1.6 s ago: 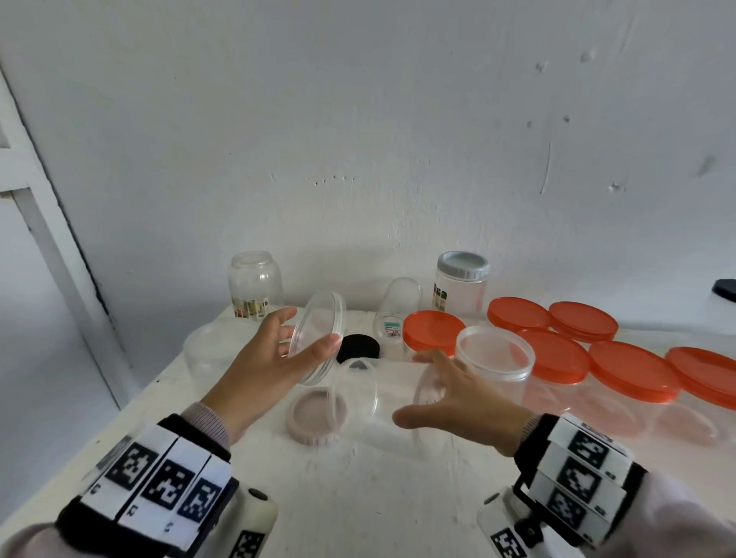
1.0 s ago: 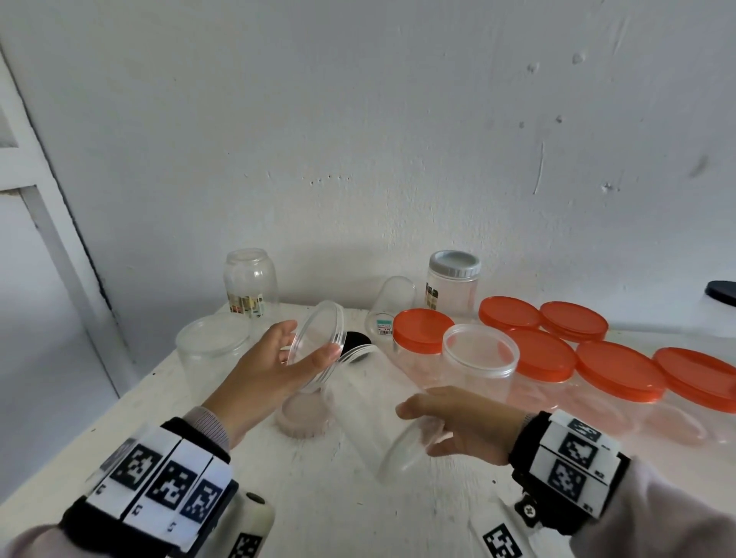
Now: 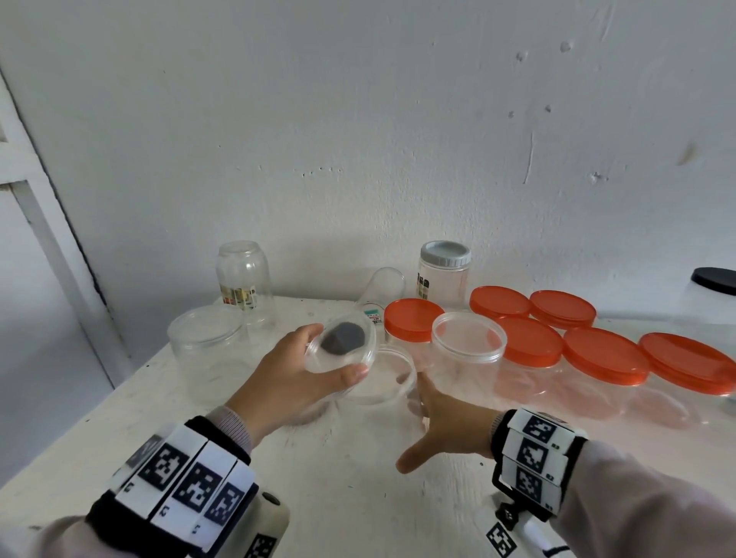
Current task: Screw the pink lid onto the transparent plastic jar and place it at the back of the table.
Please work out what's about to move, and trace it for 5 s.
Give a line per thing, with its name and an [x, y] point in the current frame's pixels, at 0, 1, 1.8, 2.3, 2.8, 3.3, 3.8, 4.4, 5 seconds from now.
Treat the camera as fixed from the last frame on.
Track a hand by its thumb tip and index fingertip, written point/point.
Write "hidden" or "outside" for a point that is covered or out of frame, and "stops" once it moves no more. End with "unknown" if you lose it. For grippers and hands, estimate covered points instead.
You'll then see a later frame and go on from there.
clear plastic lid: [342, 347] [375, 382] [368, 385] [370, 385] [371, 384] [370, 384] [371, 384] [370, 384] [367, 368]
wide clear plastic jar: [377, 416] [375, 431] [370, 436] [372, 435] [373, 435] [373, 436] [373, 435] [372, 435] [363, 413]
pink lid: [304, 407] [304, 407] [304, 407] [304, 407] [304, 407] [304, 407] [304, 407] [304, 407] [305, 392]
left hand: [375, 365]/[330, 316] [388, 427]/[345, 330] [380, 444]/[355, 368] [382, 442]/[358, 373] [383, 442]/[355, 372] [384, 442]/[354, 371] [384, 441]/[355, 368] [381, 445]/[356, 367] [317, 426]/[320, 374]
right hand: [392, 468]/[396, 375] [398, 447]/[398, 350] [355, 430]/[335, 357] [335, 422]/[349, 352] [342, 418]/[349, 349] [344, 424]/[349, 347] [348, 426]/[343, 350] [343, 422]/[347, 348] [342, 405]/[353, 338]

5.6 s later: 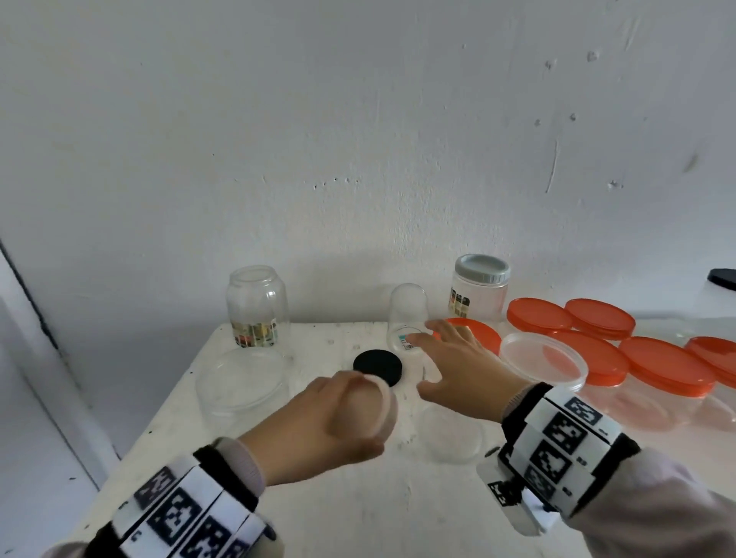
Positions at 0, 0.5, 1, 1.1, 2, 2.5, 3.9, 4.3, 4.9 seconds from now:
pink lid: [366, 410] [209, 344] [181, 334] [185, 334] [231, 294] [286, 289] [366, 368] [364, 367] [363, 374]
clear jar with colorful label: [259, 314] [259, 314] [267, 309] [273, 313] [340, 328] [348, 396] [364, 436] stops
left hand: [382, 438]/[371, 395] [236, 378]/[227, 303] [201, 360]/[192, 296] [203, 358]/[194, 294] [243, 300]/[227, 247] [307, 303]/[283, 247] [383, 444]/[346, 324] [378, 452]/[363, 363] [377, 449]/[361, 360]
right hand: [411, 380]/[399, 329] [269, 315]/[278, 274] [250, 321]/[276, 279] [259, 327]/[274, 269] [345, 365]/[358, 365] [351, 485]/[365, 406] [374, 420]/[383, 311] [352, 407]/[326, 329] [318, 415]/[345, 346]

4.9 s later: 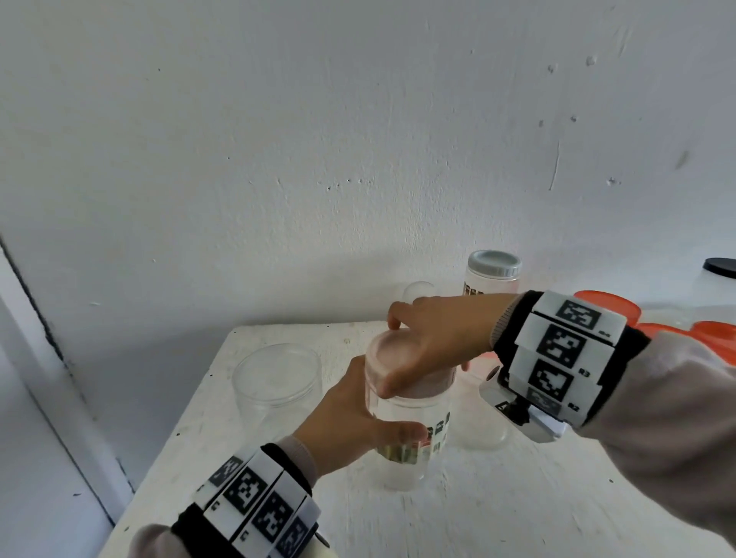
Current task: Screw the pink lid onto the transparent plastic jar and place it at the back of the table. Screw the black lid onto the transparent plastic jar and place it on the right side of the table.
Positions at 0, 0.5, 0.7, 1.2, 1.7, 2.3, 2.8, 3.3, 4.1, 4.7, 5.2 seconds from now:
pink lid: [408, 360] [407, 359] [407, 359] [407, 360] [413, 356] [381, 296] [352, 278] [361, 270] stops
clear jar with colorful label: [408, 428] [407, 427] [406, 427] [406, 427] [411, 422] [382, 342] [356, 321] [362, 307] stops
black lid: [402, 362] [402, 362] [402, 362] [402, 362] [402, 362] [402, 362] [402, 362] [402, 362] [416, 352] [422, 329] [355, 298]
left hand: [427, 432]/[397, 350] [425, 431]/[396, 351] [427, 433]/[397, 352] [430, 434]/[398, 357] [431, 425]/[400, 358] [407, 341]/[365, 310] [377, 308]/[323, 297] [400, 331]/[349, 342] [430, 365]/[397, 339] [436, 339]/[396, 305] [376, 316]/[335, 266]
right hand: [372, 400]/[382, 337] [374, 388]/[373, 333] [396, 394]/[361, 332] [379, 387]/[367, 326] [390, 374]/[382, 321] [458, 395]/[440, 333] [481, 409]/[448, 338] [494, 391]/[462, 327] [496, 390]/[463, 325] [454, 329]/[440, 289] [405, 316]/[423, 303]

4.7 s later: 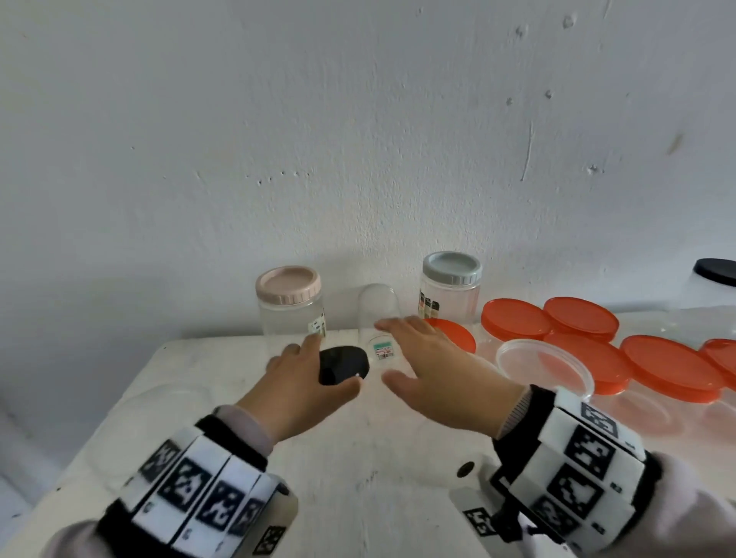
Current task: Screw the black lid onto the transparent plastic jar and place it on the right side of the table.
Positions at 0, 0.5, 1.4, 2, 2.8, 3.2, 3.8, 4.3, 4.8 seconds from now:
black lid: [342, 365] [191, 353] [70, 413] [78, 437] [311, 412] [341, 428] [329, 443] [326, 437] [326, 434]
narrow clear jar with small sticker: [381, 322] [368, 310] [358, 342] [329, 396] [342, 471] [343, 477] stops
left hand: [360, 376]/[323, 329] [240, 376]/[220, 294] [168, 432]/[169, 334] [188, 427]/[182, 332] [352, 418]/[311, 330] [376, 443]/[334, 337] [359, 482]/[326, 388] stops
right hand: [378, 367]/[367, 313] [344, 334]/[369, 317] [329, 366]/[377, 330] [310, 442]/[334, 417] [322, 497]/[352, 378] [324, 494]/[347, 379] [332, 458]/[319, 351] [328, 463]/[283, 384] [308, 466]/[295, 373]

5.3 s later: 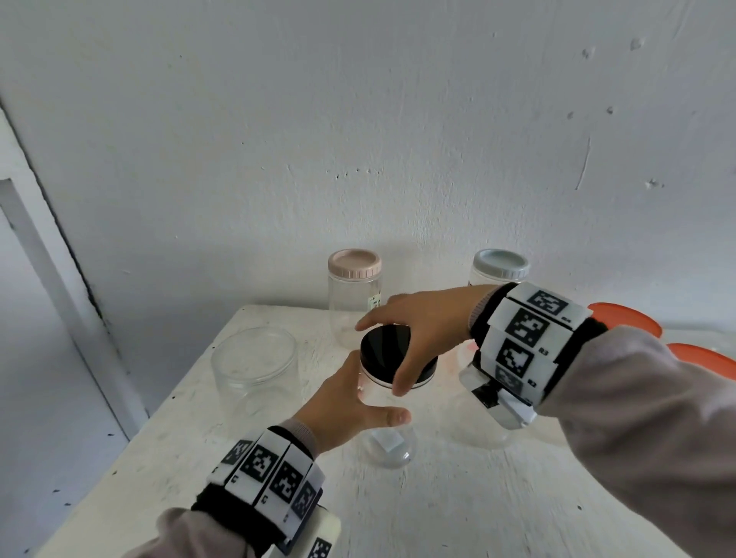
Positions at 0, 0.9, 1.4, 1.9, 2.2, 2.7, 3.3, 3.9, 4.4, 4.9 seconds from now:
right hand: [386, 392]/[357, 330] [367, 387]/[369, 338] [373, 389]/[365, 335] [388, 393]/[357, 335] [360, 381]/[382, 337] [361, 387]/[385, 340] [357, 380]/[381, 337] [375, 391]/[365, 331] [373, 388]/[363, 329] [366, 385]/[360, 332]

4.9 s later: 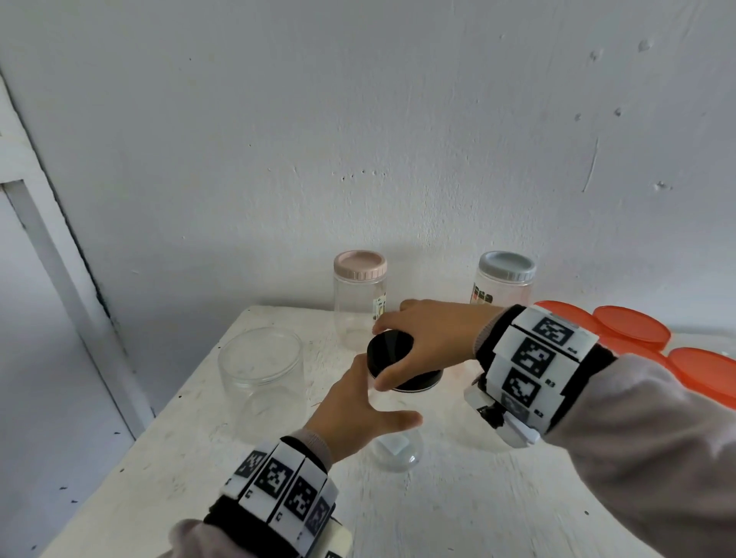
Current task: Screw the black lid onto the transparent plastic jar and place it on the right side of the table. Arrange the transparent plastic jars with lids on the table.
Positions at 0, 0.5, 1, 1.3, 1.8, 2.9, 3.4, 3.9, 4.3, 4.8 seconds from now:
black lid: [404, 360] [403, 361] [404, 362] [404, 360] [405, 360] [403, 362] [402, 364] [402, 363] [509, 390] outside
narrow clear jar with small sticker: [399, 418] [399, 417] [399, 418] [400, 418] [399, 417] [397, 418] [398, 420] [394, 420] [462, 444] [726, 439]
left hand: [422, 412]/[391, 352] [421, 410]/[393, 351] [422, 412]/[393, 353] [423, 412]/[392, 353] [422, 410]/[393, 353] [421, 413]/[394, 352] [422, 415]/[393, 355] [413, 417]/[399, 353] [311, 369]/[306, 316] [322, 357]/[310, 310]
right hand: [371, 386]/[365, 332] [369, 384]/[371, 331] [363, 380]/[375, 332] [379, 388]/[365, 338] [381, 387]/[365, 337] [365, 382]/[371, 336] [379, 387]/[363, 329] [380, 385]/[377, 330] [491, 409]/[480, 353] [704, 392]/outside

